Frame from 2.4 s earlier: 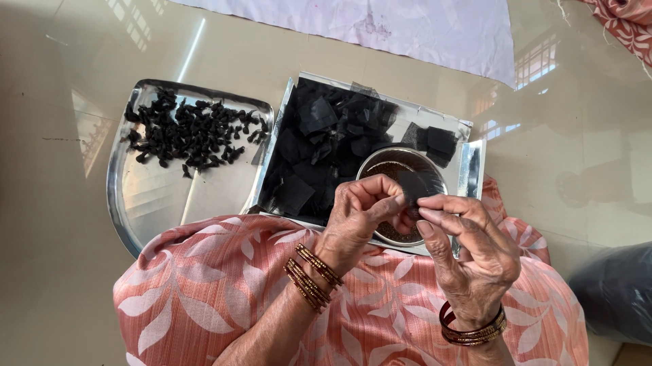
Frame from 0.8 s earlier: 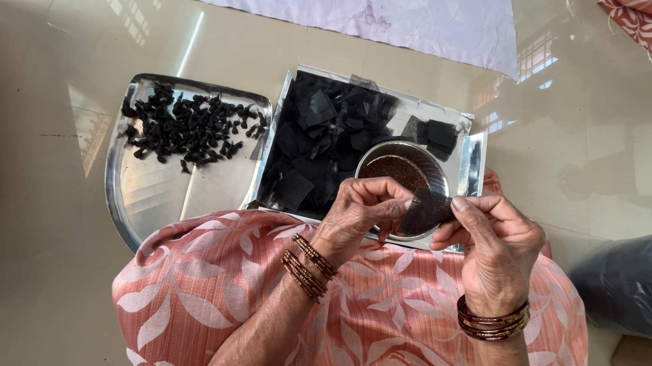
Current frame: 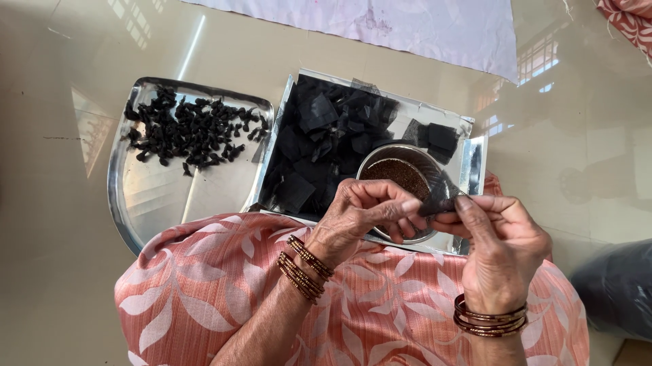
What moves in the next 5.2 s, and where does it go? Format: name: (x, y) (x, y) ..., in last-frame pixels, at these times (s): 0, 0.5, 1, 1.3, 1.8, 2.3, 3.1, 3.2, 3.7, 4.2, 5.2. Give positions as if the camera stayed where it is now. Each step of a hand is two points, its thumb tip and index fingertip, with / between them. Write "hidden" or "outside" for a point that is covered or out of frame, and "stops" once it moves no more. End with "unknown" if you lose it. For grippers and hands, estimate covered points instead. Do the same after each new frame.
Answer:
black mesh square: (439, 197) (418, 212) hidden hidden hidden hidden hidden hidden hidden hidden hidden
black mesh square: hidden hidden hidden (326, 151) (362, 172) (367, 178) (389, 188) (393, 188) (391, 193) (398, 198) (420, 188)
left hand: (408, 200)/(415, 209) (407, 212)/(403, 215) (323, 182)/(318, 176) (321, 181)/(314, 180) (345, 163)/(358, 149) (349, 172)/(349, 155) (364, 189)/(373, 152) (375, 202)/(391, 164) (394, 215)/(397, 189) (390, 210)/(375, 202) (414, 222)/(403, 212)
right hand: (465, 199)/(469, 198) (439, 205)/(443, 202) (326, 149)/(322, 131) (334, 139)/(335, 139) (389, 171)/(387, 154) (394, 179)/(387, 165) (416, 198)/(419, 203) (411, 203)/(415, 196) (400, 203)/(407, 195) (423, 207)/(418, 208) (415, 195)/(419, 190)

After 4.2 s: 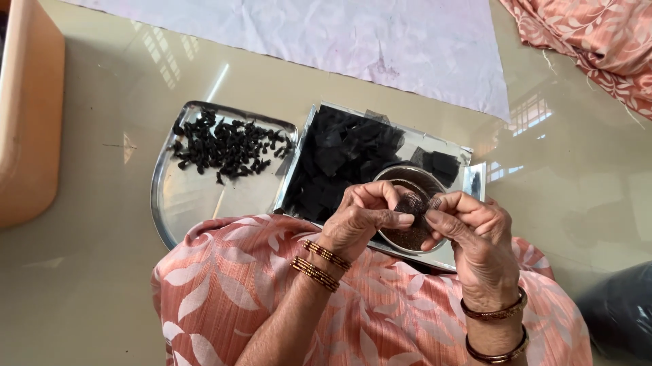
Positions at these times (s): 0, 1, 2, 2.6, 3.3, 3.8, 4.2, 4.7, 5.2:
black mesh square: (412, 206) (431, 199) (424, 215) (442, 216) (404, 227) (443, 173) hidden hidden hidden
black mesh wrapping square: hidden hidden hidden hidden hidden hidden hidden (338, 162) (354, 176)
left hand: (405, 216)/(391, 209) (426, 227)/(416, 219) (389, 193)/(393, 200) (417, 211)/(423, 204) (400, 217)/(406, 225) (394, 218)/(399, 224) (394, 237)/(392, 242) (385, 258)/(388, 250) (375, 257)/(375, 262)
right hand: (434, 215)/(429, 216) (426, 206)/(429, 202) (464, 219)/(460, 217) (461, 214)/(461, 216) (416, 219)/(417, 216) (452, 169)/(455, 168) (431, 149)/(436, 151) (340, 158)/(342, 156) (357, 167)/(356, 172)

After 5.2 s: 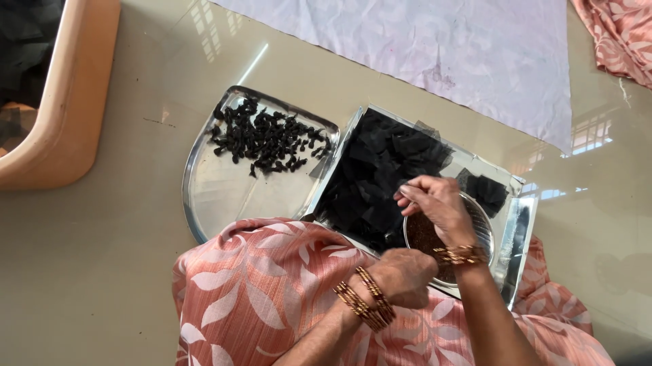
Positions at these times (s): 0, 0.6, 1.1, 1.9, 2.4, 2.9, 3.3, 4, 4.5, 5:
black mesh wrapping square: (398, 196) (424, 206) (448, 216) (426, 237) (426, 236) (428, 243) (430, 245) (437, 245) (435, 252) (442, 251)
left hand: (408, 287)/(407, 291) (385, 229)/(359, 173) (389, 228)/(389, 223) (424, 231)/(425, 222) (425, 238)/(432, 224) (424, 250)/(434, 243) (426, 249)/(437, 241) (429, 249)/(440, 250) (431, 240)/(437, 243) (423, 240)/(433, 235)
right hand: (403, 188)/(401, 192) (445, 198)/(433, 204) (478, 213)/(468, 217) (434, 255)/(435, 255) (436, 251)/(440, 249) (441, 243)/(438, 236) (461, 242)/(457, 236) (454, 250)/(448, 250) (449, 252)/(444, 246) (454, 265)/(445, 247)

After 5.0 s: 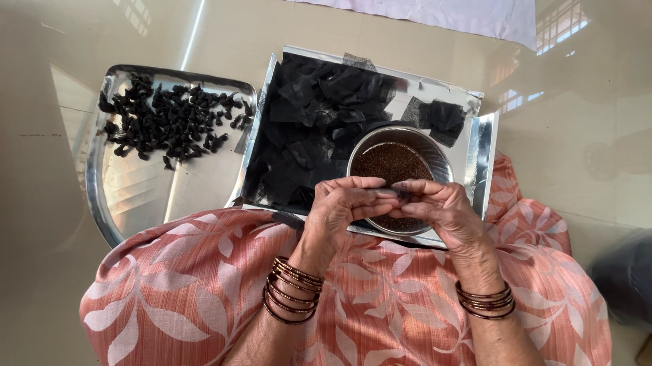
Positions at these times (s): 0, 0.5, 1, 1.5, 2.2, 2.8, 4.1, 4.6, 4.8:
black mesh wrapping square: (394, 194) (390, 196) (399, 190) (399, 192) (396, 185) (398, 187) (421, 206) (426, 198) (425, 198)
left hand: (370, 189)/(380, 181) (378, 192)/(384, 189) (382, 195)/(391, 185) (391, 196)/(392, 190) (384, 185)/(389, 183) (392, 184)/(400, 182) (411, 212)/(414, 206) (412, 204)/(421, 193) (413, 208)/(421, 192)
right hand: (410, 207)/(399, 188) (388, 211)/(386, 208) (397, 202)/(398, 171) (406, 196)/(403, 187) (398, 195)/(393, 178) (401, 186)/(402, 180) (424, 210)/(417, 201) (424, 211)/(415, 183) (434, 203)/(423, 184)

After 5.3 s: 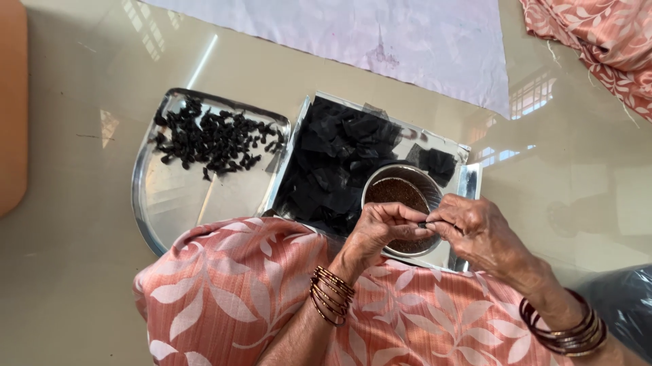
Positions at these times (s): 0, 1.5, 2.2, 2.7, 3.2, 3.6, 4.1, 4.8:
black mesh wrapping square: (424, 224) (419, 252) (413, 245) (414, 252) (427, 247) (413, 257) (427, 260) (423, 267)
left hand: (418, 229)/(422, 219) (423, 255)/(421, 248) (412, 234)/(412, 242) (417, 254)/(413, 252) (412, 245)/(429, 235) (407, 248)/(406, 245) (426, 257)/(430, 256) (422, 264)/(427, 252)
right hand: (433, 230)/(428, 222) (419, 259)/(419, 259) (420, 264)/(415, 236) (427, 247)/(427, 264) (433, 235)/(436, 255) (418, 259)/(423, 268) (438, 257)/(432, 266) (434, 288)/(435, 279)

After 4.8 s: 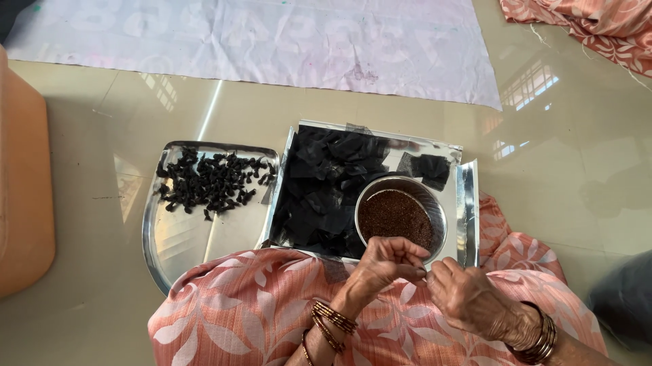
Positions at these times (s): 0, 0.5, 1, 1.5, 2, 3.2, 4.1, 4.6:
left hand: (422, 270)/(425, 257) (417, 280)/(420, 278) (412, 284)/(415, 283) (416, 279)/(424, 266) (414, 281)/(417, 280) (419, 274)/(419, 277) (424, 276)/(423, 279) (343, 207)/(352, 205)
right hand: (441, 293)/(441, 283) (434, 285)/(438, 294) (430, 298)/(433, 291) (438, 260)/(437, 271) (444, 292)/(434, 271) (444, 295)/(428, 268) (453, 291)/(435, 267) (400, 189)/(366, 210)

